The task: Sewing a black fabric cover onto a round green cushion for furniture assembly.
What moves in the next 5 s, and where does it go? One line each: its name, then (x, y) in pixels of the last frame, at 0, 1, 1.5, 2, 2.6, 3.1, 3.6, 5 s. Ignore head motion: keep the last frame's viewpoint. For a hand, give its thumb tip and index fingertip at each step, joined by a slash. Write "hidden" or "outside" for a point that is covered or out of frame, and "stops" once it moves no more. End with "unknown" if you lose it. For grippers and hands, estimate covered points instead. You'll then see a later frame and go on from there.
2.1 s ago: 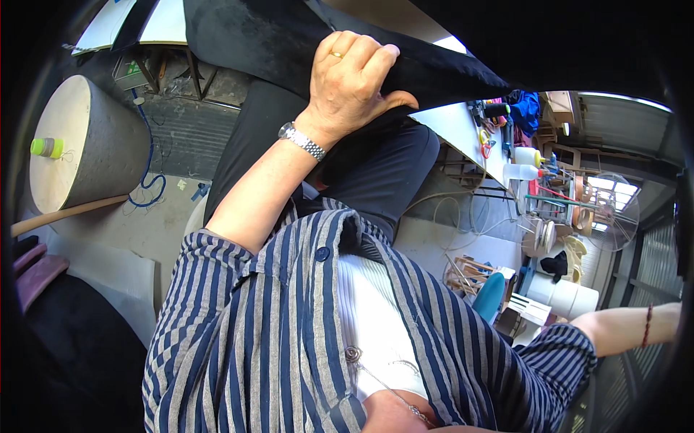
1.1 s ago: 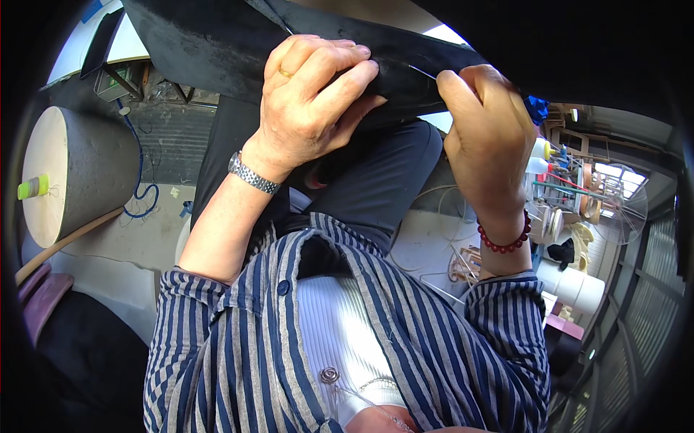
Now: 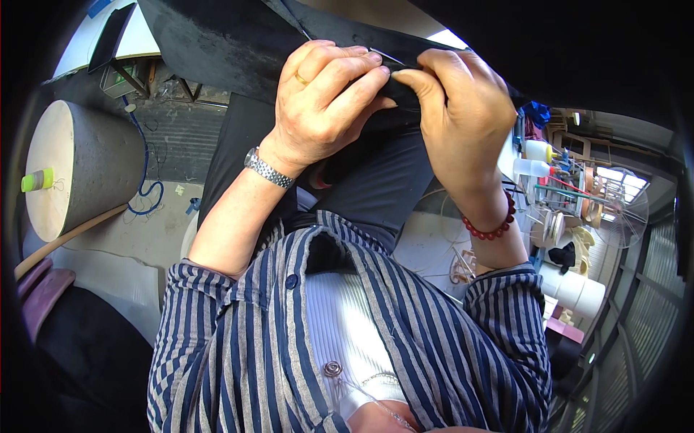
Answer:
black fabric-covered chair shell: (401, 52) (422, 55) (418, 54) (414, 52) (409, 55) (404, 55) (399, 55) (358, 38)
sewing needle with thread: (388, 57) hidden hidden hidden (429, 65) (424, 74) (416, 70) (372, 55)
left hand: (386, 93)/(389, 70) (424, 94)/(384, 75) (420, 101)/(372, 71) (392, 87)/(371, 69) (386, 92)/(381, 75) unknown

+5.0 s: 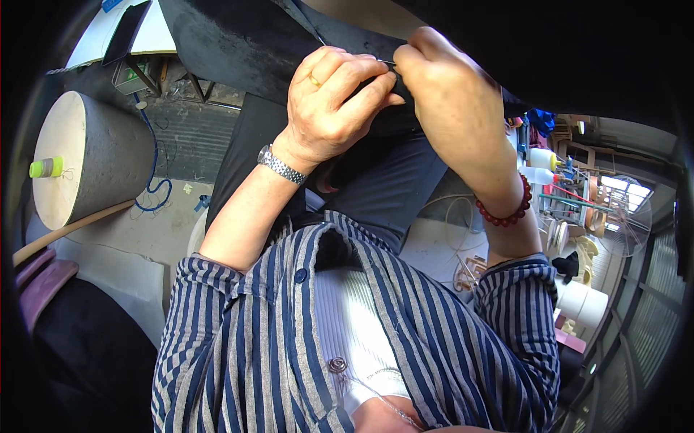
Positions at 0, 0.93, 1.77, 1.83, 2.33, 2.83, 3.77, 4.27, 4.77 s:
black fabric-covered chair shell: (374, 45) (426, 60) (421, 61) (421, 60) (412, 60) (407, 57) (403, 52) (401, 50) (369, 41)
sewing needle with thread: (387, 62) hidden hidden hidden (438, 94) (424, 73) (421, 73) (389, 55) (383, 59)
left hand: (396, 92)/(389, 77) (422, 82)/(380, 70) (413, 87)/(375, 66) (409, 85)/(375, 66) (377, 83)/(381, 67) (381, 87)/(387, 72) unknown

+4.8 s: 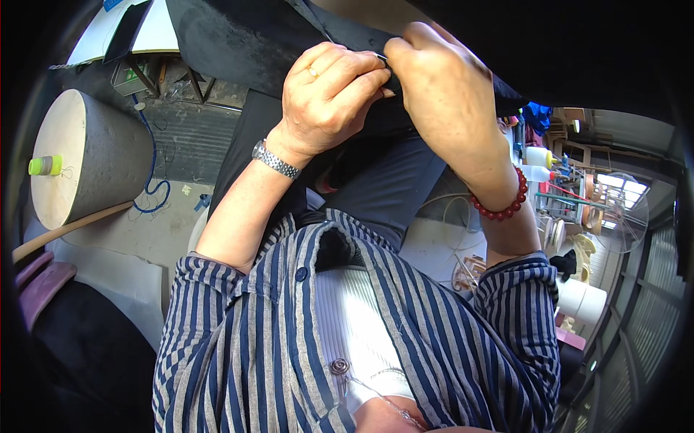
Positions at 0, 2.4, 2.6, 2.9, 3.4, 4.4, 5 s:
black fabric-covered chair shell: (367, 39) (448, 65) (451, 66) (455, 63) (426, 57) (401, 47) (394, 21)
sewing needle with thread: (381, 56) hidden hidden hidden (444, 119) (405, 108) (493, 128)
left hand: (385, 82)/(384, 71) (406, 65)/(399, 51) (401, 67)/(407, 62) (419, 70)/(415, 71) (352, 47)/(363, 35) (348, 46)/(359, 35) (275, 221)/(306, 194)

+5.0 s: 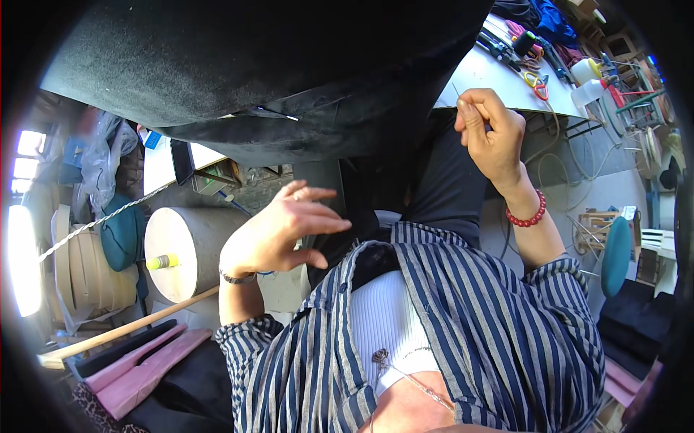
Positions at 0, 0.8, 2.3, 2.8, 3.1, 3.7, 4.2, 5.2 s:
black fabric-covered chair shell: (314, 76) (331, 72) (373, 31) (365, 38) (345, 60) (341, 75) (342, 81) (339, 85)
sewing needle with thread: (455, 90) (425, 67) hidden hidden hidden hidden hidden hidden
left hand: (323, 247)/(336, 222) (290, 150)/(275, 95) (360, 84)/(336, 49) (360, 106)/(340, 75) (363, 138)/(346, 98) (341, 137)/(347, 105) (351, 170)/(342, 128) (358, 169)/(359, 119)
right hand: (461, 101)/(461, 102) (444, 65)/(448, 62) outside (484, 9)/(459, 15) (506, 37)/(469, 41) (498, 42)/(470, 45) (524, 62)/(486, 56) (504, 45)/(480, 45)

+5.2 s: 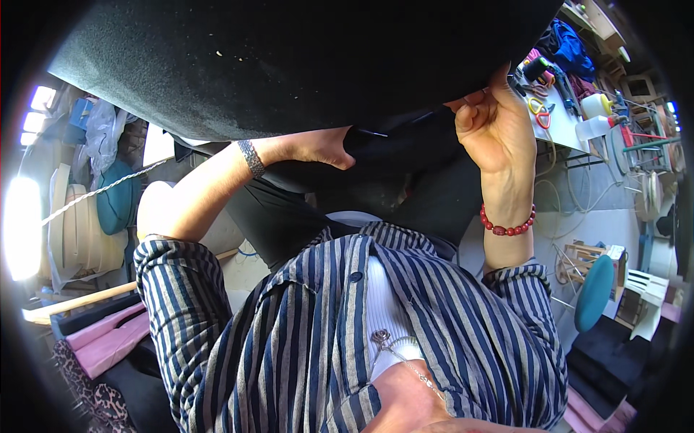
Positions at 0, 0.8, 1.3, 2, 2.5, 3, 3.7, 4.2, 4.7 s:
black fabric-covered chair shell: (342, 87) (314, 107) (342, 64) (439, 13) (413, 17) (368, 47) (303, 101) (320, 55) (343, 17)
left hand: (349, 168)/(358, 121) (315, 198)/(320, 152) (309, 191)/(327, 140) (301, 157)/(307, 108) (291, 149)/(314, 92) (227, 68)/(278, 21) (310, 46)/(316, 32) (208, 70)/(221, 47) (207, 60)/(198, 58)
right hand: (505, 67)/(481, 66) (455, 107)/(441, 107) (462, 102)/(443, 101) (477, 70)/(453, 63) (464, 58)/(438, 66) (487, 69)/(461, 76) (412, 142)/(402, 133) (466, 196)/(461, 194) (557, 281)/(546, 280)

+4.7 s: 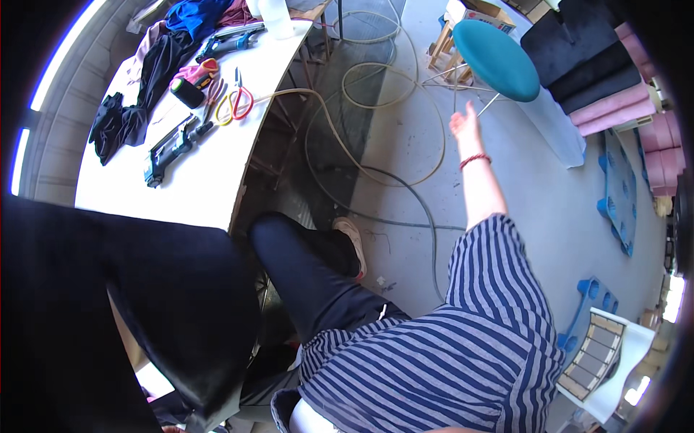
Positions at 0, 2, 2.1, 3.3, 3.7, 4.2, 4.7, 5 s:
black fabric-covered chair shell: (119, 309) (167, 354) (169, 354) (189, 332) (193, 335) (193, 343) (189, 344) (176, 346)
round green cushioned stool: (496, 60) (410, 115) (411, 115) (298, 102) (314, 158) (304, 147) (311, 178) (309, 205)
left hand: (154, 431)/outside outside/(142, 413) outside/(141, 412) (148, 371)/(133, 354) (149, 372)/(134, 357) (148, 370)/(138, 356) (144, 380)/(132, 366) (146, 397)/(126, 375)
right hand: (471, 102)/(464, 112) (463, 110)/(462, 100) (465, 110)/(463, 100) (365, 95)/(360, 78) (391, 180)/(384, 156) (363, 134)/(358, 122) (357, 146)/(350, 142) (350, 170)/(332, 155)

